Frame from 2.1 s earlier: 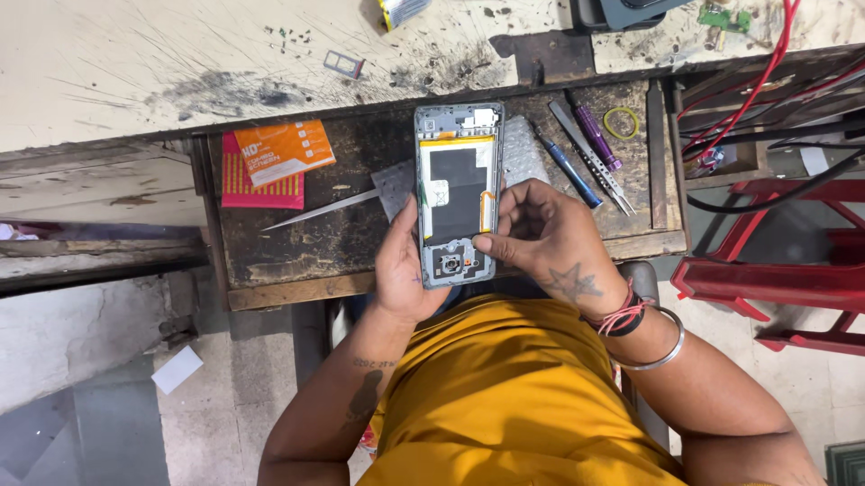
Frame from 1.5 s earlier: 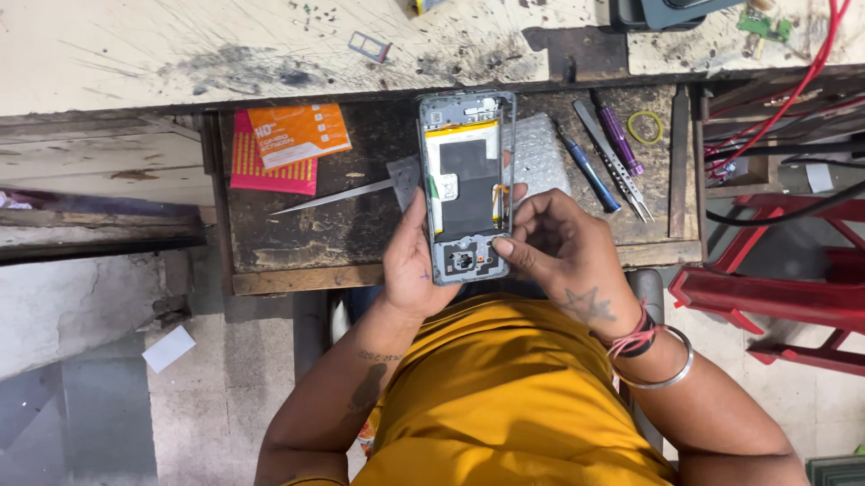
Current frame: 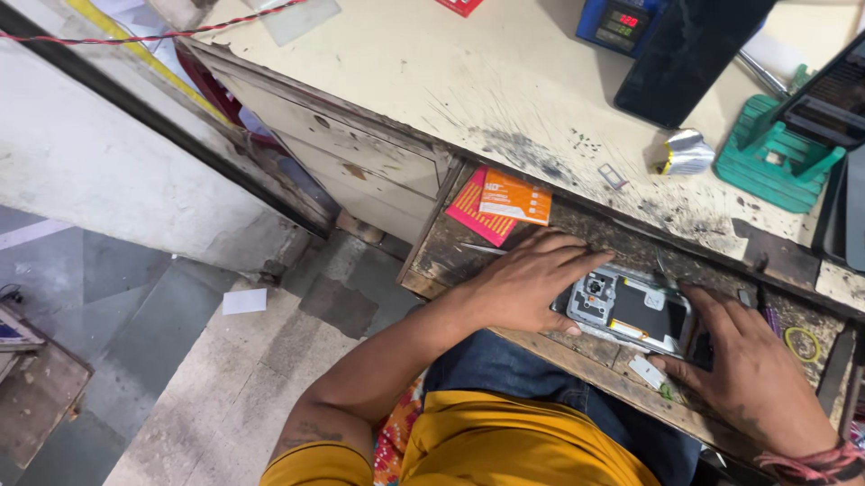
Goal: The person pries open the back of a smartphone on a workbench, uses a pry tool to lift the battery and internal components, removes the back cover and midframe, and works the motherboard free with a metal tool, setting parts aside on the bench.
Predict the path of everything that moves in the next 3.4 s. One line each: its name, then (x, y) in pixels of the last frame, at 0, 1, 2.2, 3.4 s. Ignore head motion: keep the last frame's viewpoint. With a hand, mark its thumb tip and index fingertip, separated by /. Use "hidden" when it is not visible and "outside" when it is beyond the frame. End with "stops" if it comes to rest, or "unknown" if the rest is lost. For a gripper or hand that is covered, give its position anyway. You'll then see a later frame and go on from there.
smartphone chassis with orange ribbon cables: (624, 311) (624, 327) (622, 326) (605, 319)
grey and black phone midframe: (630, 308) (637, 309) (696, 291) (688, 283)
white phone battery with yellow edges: (645, 315) (634, 340) (640, 335) (640, 335)
left hand: (571, 339)/(608, 250) (579, 328)/(608, 232) (566, 336)/(603, 243) (561, 339)/(599, 242)
right hand: (652, 361)/(693, 284) (664, 357)/(691, 301) (693, 336)/(750, 298) (608, 332)/(593, 325)

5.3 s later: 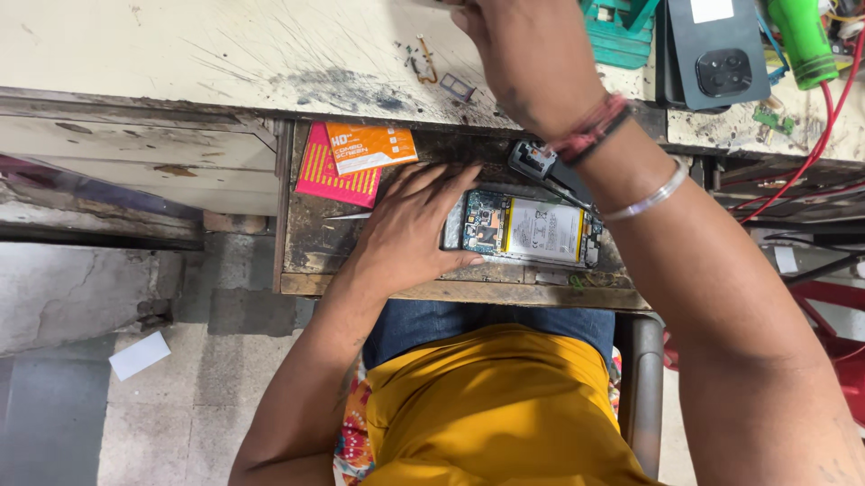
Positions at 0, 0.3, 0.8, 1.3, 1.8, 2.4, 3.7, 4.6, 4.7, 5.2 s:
grey and black phone midframe: (564, 173) (564, 173) (594, 180) (603, 166) stops
white phone battery with yellow edges: (545, 231) (545, 231) (545, 231) (545, 231) (545, 231) (545, 231) (545, 231) (545, 238) (544, 240) (544, 264)
left hand: (476, 260)/(473, 161) (476, 263)/(475, 163) (480, 267)/(485, 169) (478, 268)/(486, 171) (476, 268)/(482, 172) (476, 266)/(479, 166) (477, 267)/(478, 163) (489, 270)/(487, 177) stops
right hand: (460, 18)/(470, 12) (562, 172)/(573, 162) (615, 229)/(617, 218) (596, 235)/(601, 223) (540, 224)/(523, 207) (527, 206)/(499, 205) (538, 218)/(548, 181) (551, 223)/(568, 213) (551, 243)/(568, 221) (584, 273)/(560, 260)

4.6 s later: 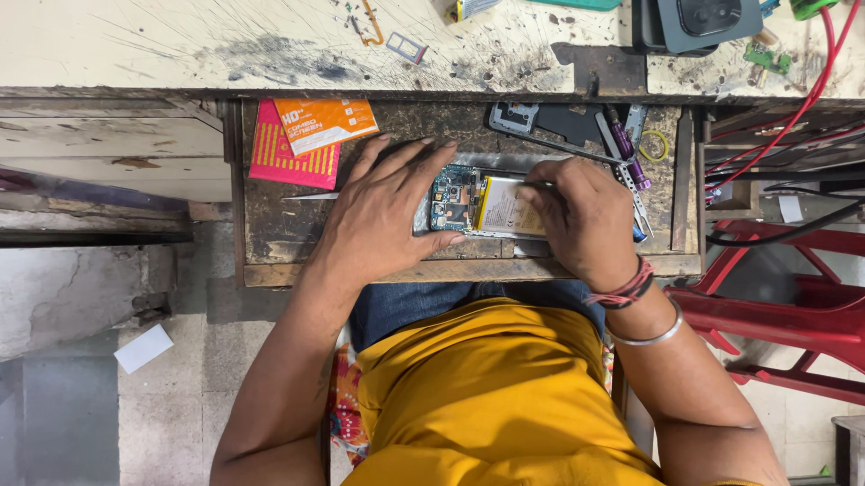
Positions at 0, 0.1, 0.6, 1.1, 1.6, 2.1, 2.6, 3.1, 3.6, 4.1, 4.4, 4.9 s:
smartphone chassis with orange ribbon cables: (500, 203) (500, 203) (507, 197) (504, 198) (503, 199) (504, 205) (500, 184) (505, 195) (505, 214) stops
white phone battery with yellow edges: (516, 207) (515, 209) (515, 235) (526, 260) (593, 159) (570, 126) stops
blue-green phone motherboard: (454, 198) (454, 198) (454, 198) (454, 198) (454, 198) (451, 210) (457, 155) (500, 145) (503, 162) (504, 160) (505, 164) (499, 160)
left hand: (459, 245)/(448, 145) (459, 246)/(448, 144) (457, 244)/(446, 146) (455, 247)/(446, 150) (455, 249)/(453, 153) (449, 252)/(457, 164) (456, 212)/(430, 109) (501, 198)/(507, 158) (503, 213)/(506, 177) (506, 214)/(506, 180) (507, 219)/(503, 187) (490, 191)/(508, 175)
right hand: (521, 191)/(538, 178) (522, 212)/(537, 187) (558, 241)/(529, 230) (561, 279)/(551, 268) (626, 145)/(640, 124) (556, 197)/(567, 150) (547, 202)/(544, 189) (542, 183)/(545, 166) (528, 187)/(535, 175) (515, 198)/(513, 179) (512, 200)/(517, 189) (521, 209)/(512, 191)

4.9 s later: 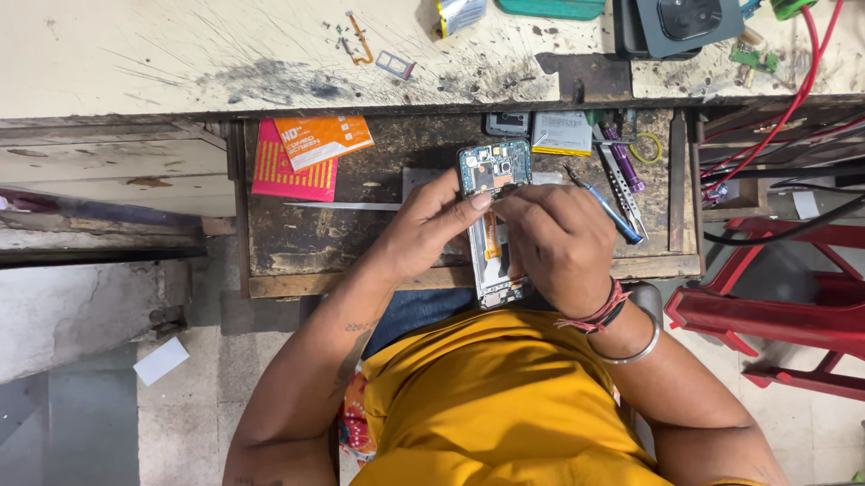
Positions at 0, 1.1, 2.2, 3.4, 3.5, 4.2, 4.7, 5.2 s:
smartphone chassis with orange ribbon cables: (497, 224) (485, 233) (497, 257) (448, 334) (448, 334) (466, 305) (479, 254) (480, 251)
blue-green phone motherboard: (493, 167) (478, 180) (509, 217) (478, 308) (475, 309) (483, 266) (484, 203) (484, 201)
long silver tweezers: (354, 205) (354, 205) (354, 205) (330, 221) (324, 219) (505, 143) (604, 214) (654, 201)
left hand: (482, 199)/(501, 183) (488, 205)/(487, 187) (504, 250)/(515, 196) (453, 344)/(499, 304) (451, 342)/(498, 306) (471, 302)/(503, 255) (490, 235)/(492, 189) (492, 232)/(491, 191)
right hand: (513, 216)/(502, 199) (518, 230)/(504, 205) (570, 189)/(575, 176) (356, 218)/(355, 198) (353, 220)/(354, 197) (509, 178)/(490, 157) (582, 219)/(584, 208) (598, 211)/(617, 195)

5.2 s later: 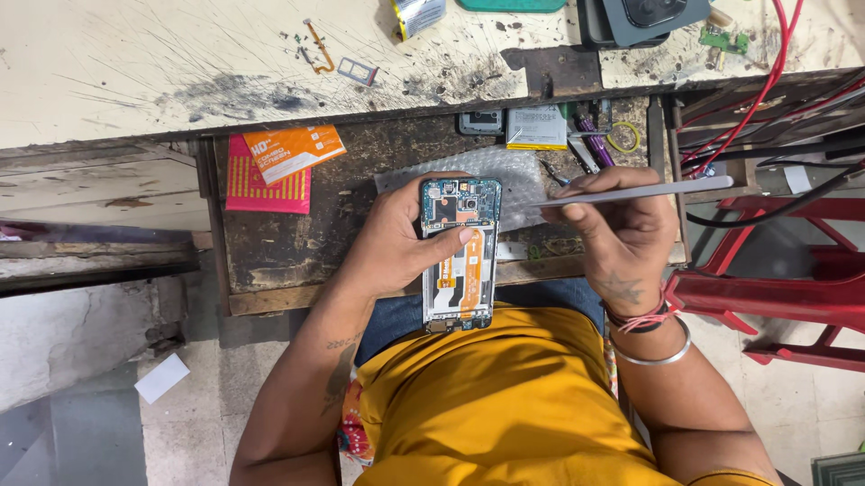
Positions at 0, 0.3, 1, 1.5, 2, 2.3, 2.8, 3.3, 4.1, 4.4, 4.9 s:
long silver tweezers: (629, 193) (598, 199) (595, 209) (578, 200) (559, 190) (567, 198) (566, 217) (598, 238) (557, 284) (583, 243) (573, 227)
right hand: (574, 206)/(593, 188) (536, 203)/(565, 188) (535, 207)/(562, 197) (538, 204)/(560, 189) (541, 196)/(551, 185) (538, 208)/(553, 196) (530, 241)/(544, 221) (544, 236)/(571, 223) (512, 245)/(527, 241) (529, 233)/(548, 226) (534, 227)/(553, 217)

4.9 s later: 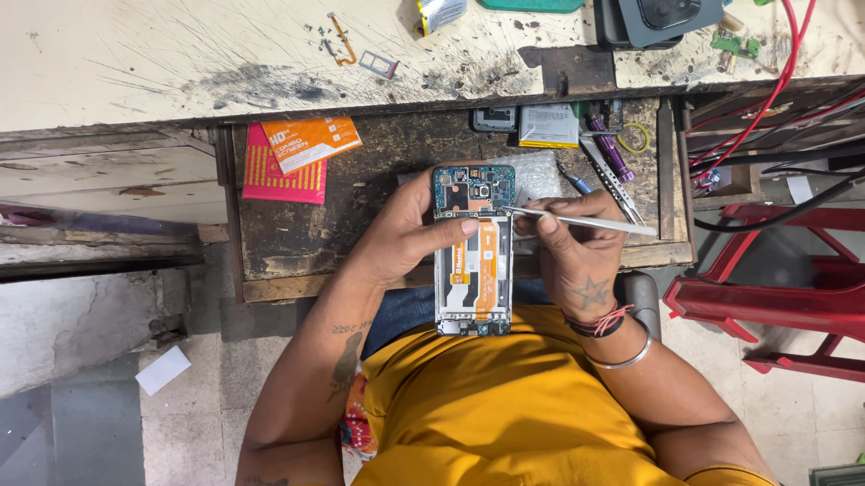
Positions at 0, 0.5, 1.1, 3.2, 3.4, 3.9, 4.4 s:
smartphone chassis with orange ribbon cables: (473, 250) (476, 250) (477, 252) (258, 26) (232, 41) stops
blue-green phone motherboard: (474, 190) (477, 189) (486, 207) (503, 186) (503, 191) (492, 200) (493, 200)
long silver tweezers: (585, 220) (621, 222) (522, 232) (532, 221) (538, 229) (528, 224) (531, 71)
left hand: (475, 225)/(484, 174) (476, 219)/(485, 171) (475, 224)/(483, 178) (248, 19)/outside (403, 174)/(389, 120) (453, 246)/(455, 153) (476, 234)/(478, 158)
right hand: (546, 220)/(565, 212) (615, 214)/(598, 215) (506, 213)/(504, 183) (518, 229)/(527, 177) (530, 235)/(527, 182) (521, 234)/(516, 172) (548, 92)/(538, 52)

